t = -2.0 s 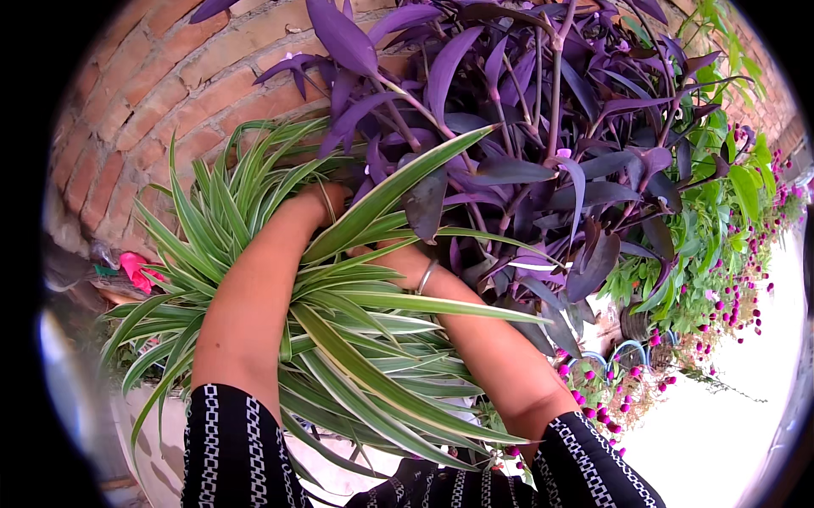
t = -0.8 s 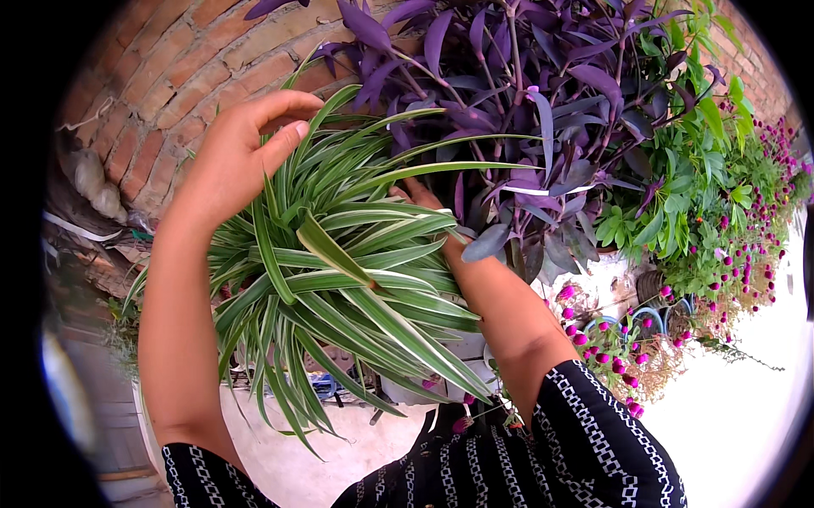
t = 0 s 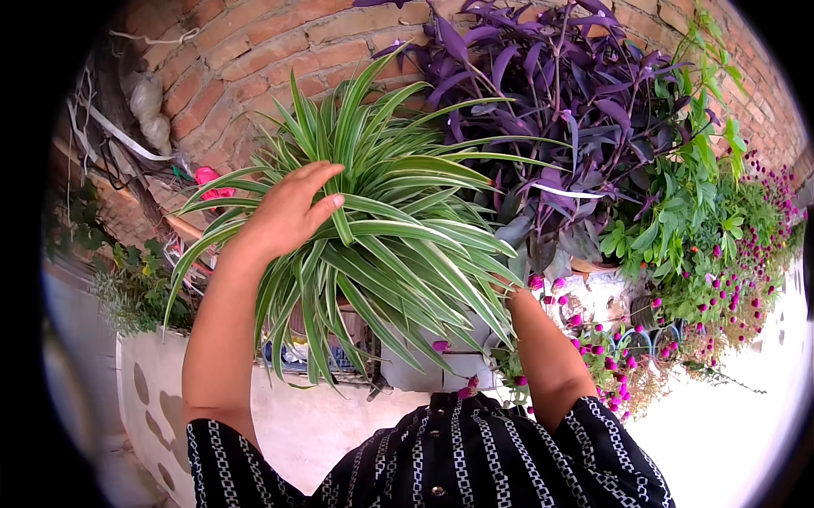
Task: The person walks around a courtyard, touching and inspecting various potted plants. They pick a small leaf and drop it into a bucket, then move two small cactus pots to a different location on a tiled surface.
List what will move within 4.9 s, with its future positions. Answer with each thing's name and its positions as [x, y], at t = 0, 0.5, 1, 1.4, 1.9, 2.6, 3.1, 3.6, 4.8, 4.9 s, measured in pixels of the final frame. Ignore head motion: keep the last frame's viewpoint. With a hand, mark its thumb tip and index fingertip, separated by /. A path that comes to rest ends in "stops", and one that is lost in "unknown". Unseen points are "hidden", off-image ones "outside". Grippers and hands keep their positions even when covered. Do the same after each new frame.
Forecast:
large striped spider plant in terracotta pot: [362, 216] [347, 223] [347, 223] [347, 223] [347, 223] [347, 223] [347, 223] [347, 223] [350, 229] [345, 230]
left hand: [340, 199]/[340, 167] [322, 341]/[325, 329] [292, 361]/[296, 353] [360, 405]/[367, 394] [370, 401]/[377, 390] [488, 468]/[498, 463] [540, 507]/[546, 500] [384, 351]/[390, 346] [338, 294]/[348, 290] [329, 291]/[338, 287]
right hand: [473, 264]/[474, 246] [409, 245]/[411, 209] [448, 336]/[438, 334] [398, 393]/[395, 374] [430, 406]/[419, 394] [605, 483]/[610, 474] outside [405, 414]/[398, 409] [377, 290]/[371, 289] [370, 294]/[367, 287]

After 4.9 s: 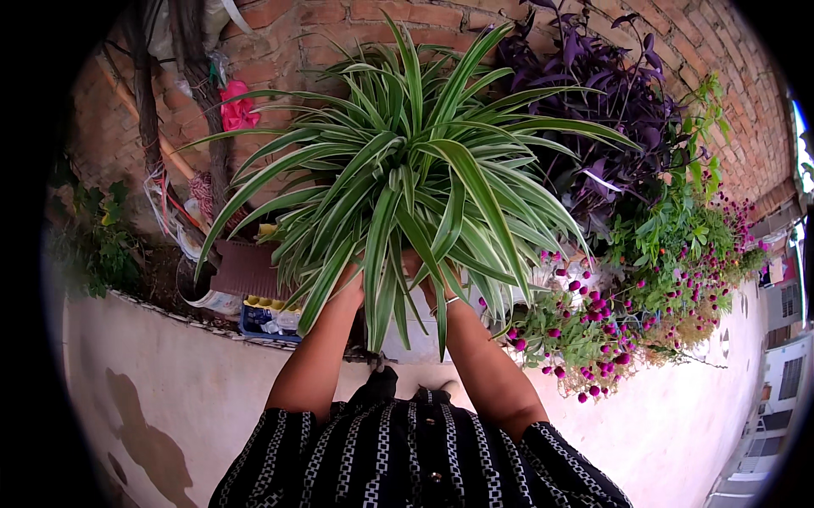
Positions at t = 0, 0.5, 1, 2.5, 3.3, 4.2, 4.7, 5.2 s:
left hand: [364, 241]/[371, 238] [355, 244]/[363, 242] [389, 307]/[391, 312] [712, 362]/[712, 363] [725, 350]/[725, 351] [740, 341]/[740, 340] [741, 327]/[741, 326] [743, 315]/[742, 314]
right hand: [428, 244]/[417, 238] [403, 252]/[402, 249] [536, 373]/[528, 363] [688, 459]/[688, 458] [717, 424]/[717, 423] [742, 387]/[741, 386] [745, 373]/[744, 373] [749, 355]/[749, 354]

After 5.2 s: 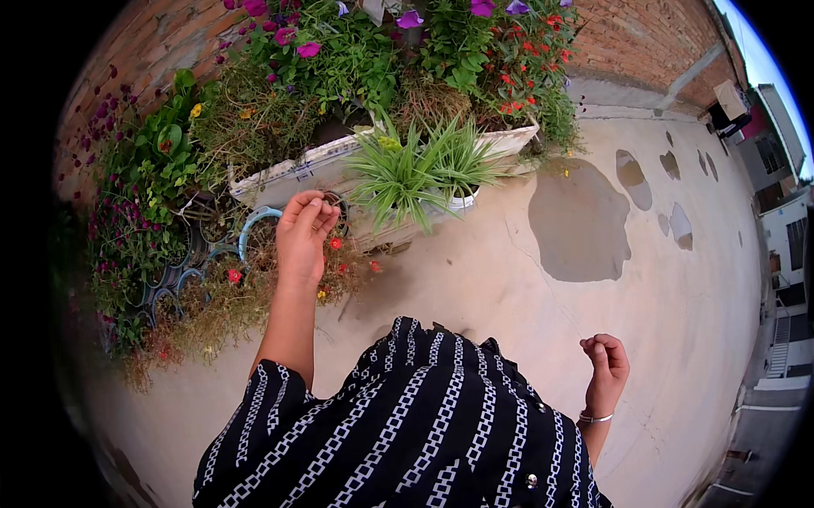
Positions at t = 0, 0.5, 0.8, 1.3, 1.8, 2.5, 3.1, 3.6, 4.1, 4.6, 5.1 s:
small spider plant in white pot: [397, 178] [397, 178] [397, 178] [397, 178] [397, 178] [402, 189] [398, 203] [383, 213] [375, 214] [385, 188] [385, 188]
small yellow-green leaf: [389, 144] [389, 144] [389, 144] [392, 141] [400, 155] [412, 179] [415, 178] [422, 188] [445, 194] [464, 180] [538, 194]
left hand: [316, 202]/[319, 197] [308, 195]/[310, 191] [325, 174]/[328, 172] [356, 197]/[357, 194] [359, 190]/[359, 183] [361, 188]/[358, 186] [372, 208]/[367, 207] [356, 218]/[349, 215] [350, 221]/[342, 218] [332, 207]/[325, 204] [400, 189]/[388, 178]
right hand: [598, 342]/[594, 339] [485, 171]/[480, 163] [409, 136]/[404, 124] [395, 148]/[393, 144] [379, 171]/[379, 172] [406, 179]/[398, 169] [407, 177]/[401, 172] [413, 185]/[410, 179] [435, 191]/[433, 186] [457, 181]/[452, 175] [533, 198]/[526, 187]

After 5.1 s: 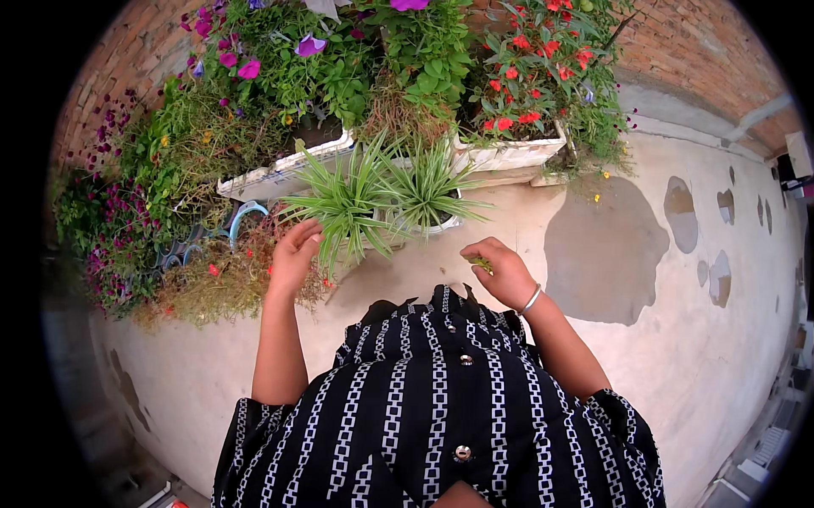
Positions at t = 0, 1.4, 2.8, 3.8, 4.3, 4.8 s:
small yellow-green leaf: [482, 264] [583, 407] [607, 422] [427, 435] [252, 437] [158, 411]
left hand: [317, 238]/[314, 220] [436, 436]/[436, 418] [508, 480]/[506, 465] [317, 483]/[310, 471] [261, 496]/[256, 489] [188, 479]/[186, 475]
right hand: [474, 268]/[466, 253] [581, 411]/[579, 406] [609, 423]/[605, 420] [423, 439]/[426, 435] [248, 439]/[258, 436] [157, 412]/[162, 409]

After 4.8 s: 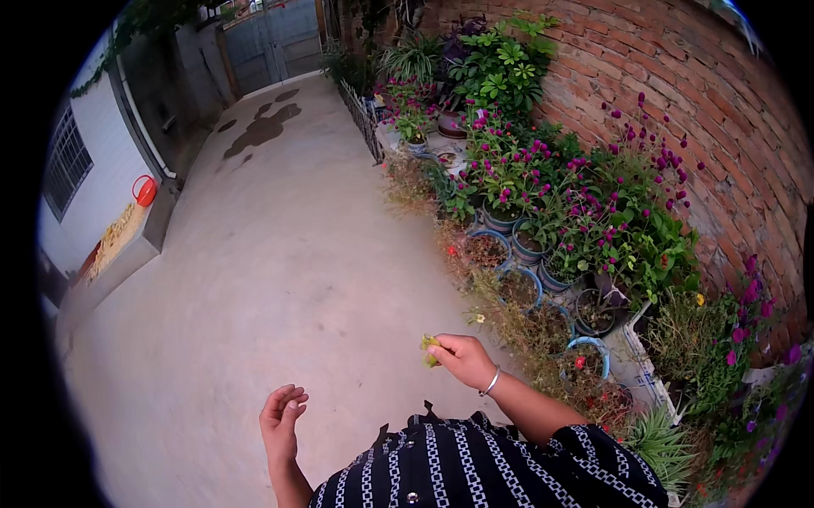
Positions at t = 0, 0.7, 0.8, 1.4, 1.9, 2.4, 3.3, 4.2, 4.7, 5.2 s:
small yellow-green leaf: [430, 349] [360, 179] [373, 164] [320, 112] [325, 91] [325, 72] [356, 68] [368, 65] hidden hidden
left hand: [296, 402]/[294, 388] [268, 188]/[271, 184] [285, 171]/[288, 166] [261, 144]/[261, 143] [284, 96]/[286, 95] [288, 83]/[289, 83] [316, 63]/[318, 63] [366, 69]/[369, 71] [362, 53]/[366, 54] [336, 56]/[338, 59]
right hand: [432, 349]/[437, 357] [363, 178]/[363, 184] [372, 164]/[371, 169] [320, 110]/[320, 114] [326, 90]/[326, 93] [325, 72]/[325, 74] [355, 68]/[356, 70] [368, 65]/[371, 65] [340, 59]/[344, 59] [293, 68]/[294, 70]

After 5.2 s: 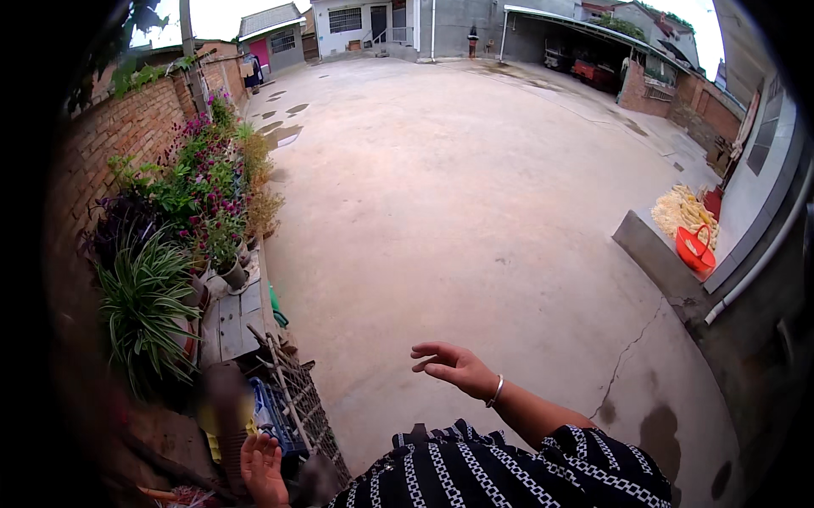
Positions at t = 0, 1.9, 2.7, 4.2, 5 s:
left hand: [251, 452]/[248, 436] [449, 117]/[449, 115] [504, 92]/[503, 90] [528, 90]/[524, 89] [496, 105]/[491, 106]
right hand: [428, 369]/[416, 351] [568, 166]/[566, 165] [587, 124]/[586, 124] [565, 93]/[562, 94] [471, 86]/[470, 88]

